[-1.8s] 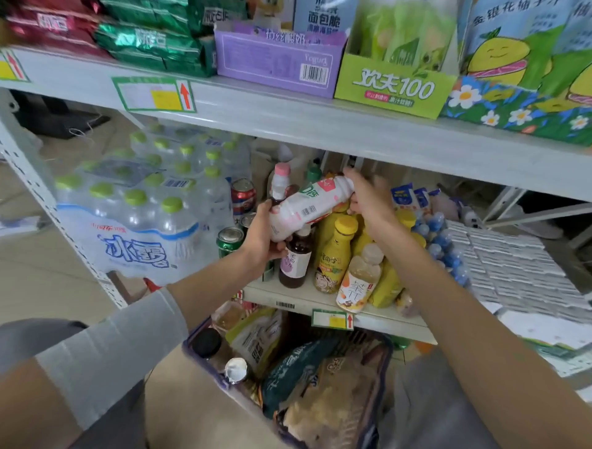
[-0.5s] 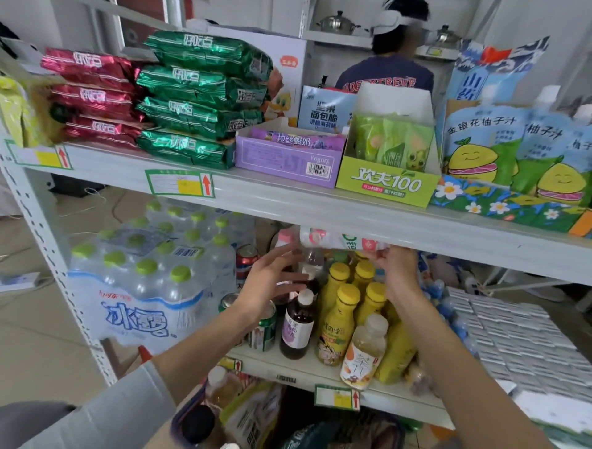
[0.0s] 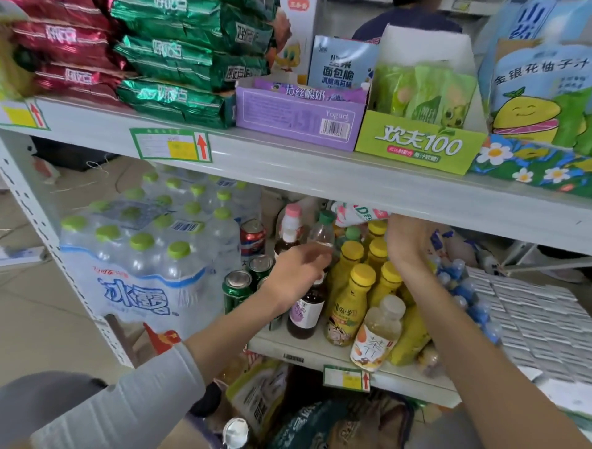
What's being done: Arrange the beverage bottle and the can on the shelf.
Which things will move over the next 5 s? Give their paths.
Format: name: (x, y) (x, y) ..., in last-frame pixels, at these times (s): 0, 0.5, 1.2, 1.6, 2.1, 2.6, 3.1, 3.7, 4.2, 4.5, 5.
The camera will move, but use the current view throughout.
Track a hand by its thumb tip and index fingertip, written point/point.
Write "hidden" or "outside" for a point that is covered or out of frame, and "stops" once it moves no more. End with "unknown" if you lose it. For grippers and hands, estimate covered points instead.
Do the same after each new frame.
white bottle with pink cap: (359, 214) (342, 219) (340, 219) (341, 225) stops
clear tea bottle with white and orange label: (377, 335) (377, 335) (377, 335) (377, 335) (377, 335) (377, 337) (379, 342) (363, 362) (339, 377) (339, 375) (342, 391)
left hand: (327, 254)/(334, 249) (322, 267)/(332, 268) (328, 269)/(335, 275) (328, 275)/(335, 279) (324, 282)/(332, 274) (323, 291)/(332, 287) (346, 340)/(356, 330) (377, 330)/(373, 335) (336, 316)/(360, 358) (337, 320)/(354, 351) (379, 361)/(369, 350)
right hand: (396, 218)/(389, 217) (340, 212)/(342, 212) (339, 231)/(335, 225) (352, 248)/(350, 235) (360, 261)/(365, 250) (396, 314)/(398, 297) (377, 319)/(395, 309) (366, 305)/(376, 314) (358, 303)/(363, 325) (362, 308)/(366, 322) (383, 328)/(361, 321)

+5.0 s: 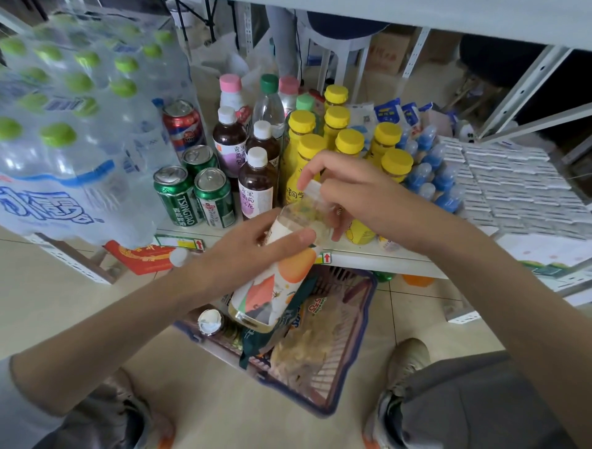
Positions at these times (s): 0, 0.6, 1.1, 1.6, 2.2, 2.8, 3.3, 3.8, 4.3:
clear tea bottle with white and orange label: (279, 267) (255, 276) (235, 308) (244, 318) stops
yellow cartoon drink bottle: (303, 162) (303, 162) (303, 162) (303, 162) (303, 162) (307, 214) (301, 213) (312, 237) (313, 227)
left hand: (317, 230)/(314, 225) (266, 301)/(260, 263) (241, 326)/(240, 302) (244, 258)/(251, 260) (291, 151)/(296, 142) (285, 175)/(287, 160) (288, 171)/(295, 189) (304, 208)/(330, 255) (298, 202)/(316, 227)
right hand: (322, 193)/(300, 192) (263, 279)/(253, 252) (241, 323)/(233, 285) (260, 285)/(251, 270) (317, 176)/(309, 138) (311, 174)/(297, 142) (305, 128)/(312, 139) (332, 142)/(337, 161) (321, 128)/(328, 150)

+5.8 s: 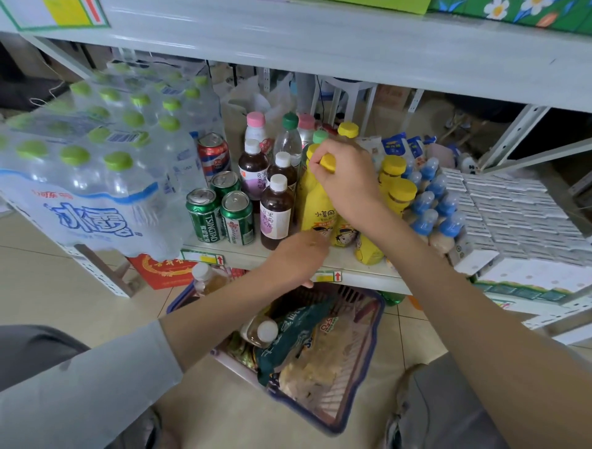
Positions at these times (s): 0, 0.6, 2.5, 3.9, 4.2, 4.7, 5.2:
yellow cartoon drink bottle: (345, 231) (346, 213) (335, 261) (342, 248) (352, 225) (354, 207) (354, 207)
left hand: (324, 246)/(326, 238) (338, 253)/(343, 258) (320, 226)/(333, 243) (330, 263)/(320, 236) (331, 277)/(339, 267) (329, 275)/(343, 280) (325, 270)/(342, 278)
right hand: (317, 164)/(314, 166) (334, 167)/(337, 156) (354, 169)/(359, 187) (327, 185)/(344, 193) (339, 179)/(353, 168) (365, 163)/(361, 161) (382, 196)/(387, 186)

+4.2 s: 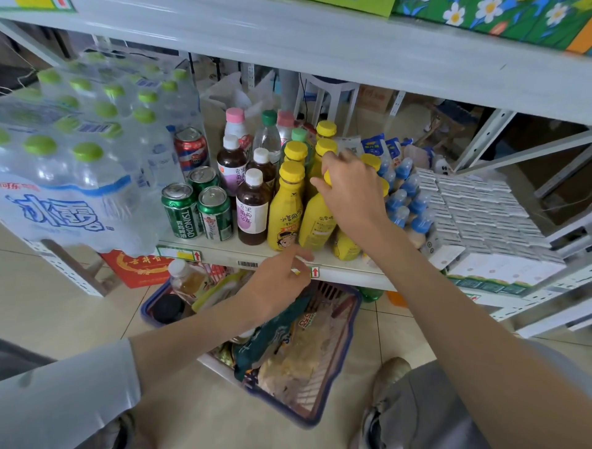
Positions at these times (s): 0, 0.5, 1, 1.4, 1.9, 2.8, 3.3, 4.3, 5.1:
yellow cartoon drink bottle: (320, 217) (321, 199) stops
yellow cartoon drink bottle: (352, 239) (352, 239) (355, 224) (321, 247) (317, 257) (311, 256) (351, 224) (355, 221) (355, 221)
yellow cartoon drink bottle: (370, 164) (370, 164) (370, 164) (370, 164) (370, 164) (370, 164) (365, 170) (356, 182) (366, 173)
left hand: (305, 271)/(314, 261) (303, 269)/(317, 273) (300, 264)/(316, 272) (282, 229)/(292, 231) (307, 234)/(328, 284) (312, 226)/(317, 251) (316, 271)/(308, 255) (300, 279)/(295, 270) (300, 271)/(295, 264)
right hand: (314, 175)/(328, 164) (340, 160)/(336, 158) (356, 193)/(362, 183) (316, 188)/(339, 201) (330, 174)/(336, 193) (338, 189)/(349, 204) (350, 166)/(368, 174) (358, 160)/(385, 174) (375, 139)/(390, 154)

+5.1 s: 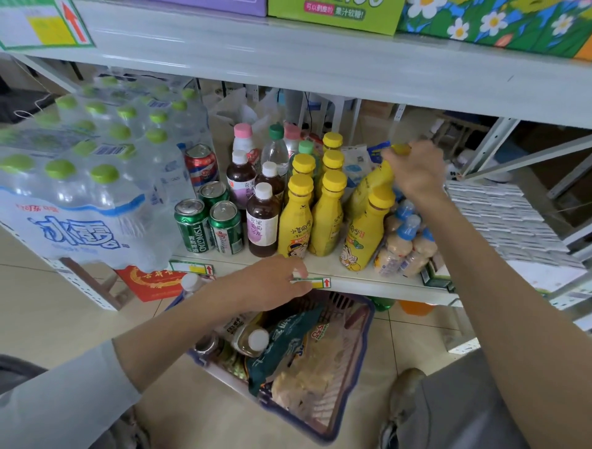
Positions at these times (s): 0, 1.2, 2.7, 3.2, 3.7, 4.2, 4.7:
yellow cartoon drink bottle: (375, 183) (325, 200) (381, 151) (394, 160) (360, 195) (362, 204) (362, 204)
left hand: (313, 284)/(307, 277) (275, 188)/(291, 209) (283, 208)/(277, 186) (275, 216)/(287, 207) (296, 211)/(310, 208) (297, 216)/(309, 213) (306, 210)/(317, 209)
right hand: (383, 149)/(398, 164) (382, 145)/(372, 160) (451, 113)/(448, 133) (428, 107)/(428, 134) (354, 170)/(370, 169) (324, 155)/(331, 148) (330, 161)/(333, 164)

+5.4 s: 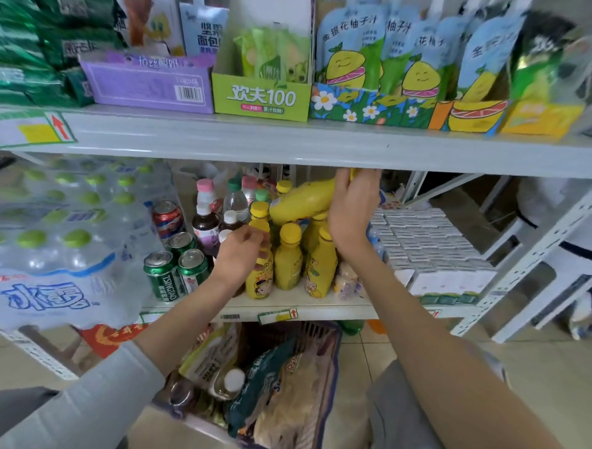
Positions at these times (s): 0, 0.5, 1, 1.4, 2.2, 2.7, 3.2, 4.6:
yellow cartoon drink bottle: (307, 199) (313, 199) (305, 201) (291, 215) (296, 229) (289, 263) (289, 261) (282, 265)
left hand: (257, 235)/(267, 238) (295, 255)/(283, 230) (261, 209)/(290, 234) (237, 207)/(272, 234) (266, 245)/(266, 217) (285, 305)/(268, 258) (313, 300)/(312, 286) (249, 229)/(263, 232)
right hand: (347, 164)/(360, 155) (367, 177)/(363, 182) (373, 185)/(358, 195) (362, 185)/(349, 199) (352, 189)/(353, 199) (300, 212)/(306, 220) (279, 234)/(288, 232) (252, 208)/(259, 205)

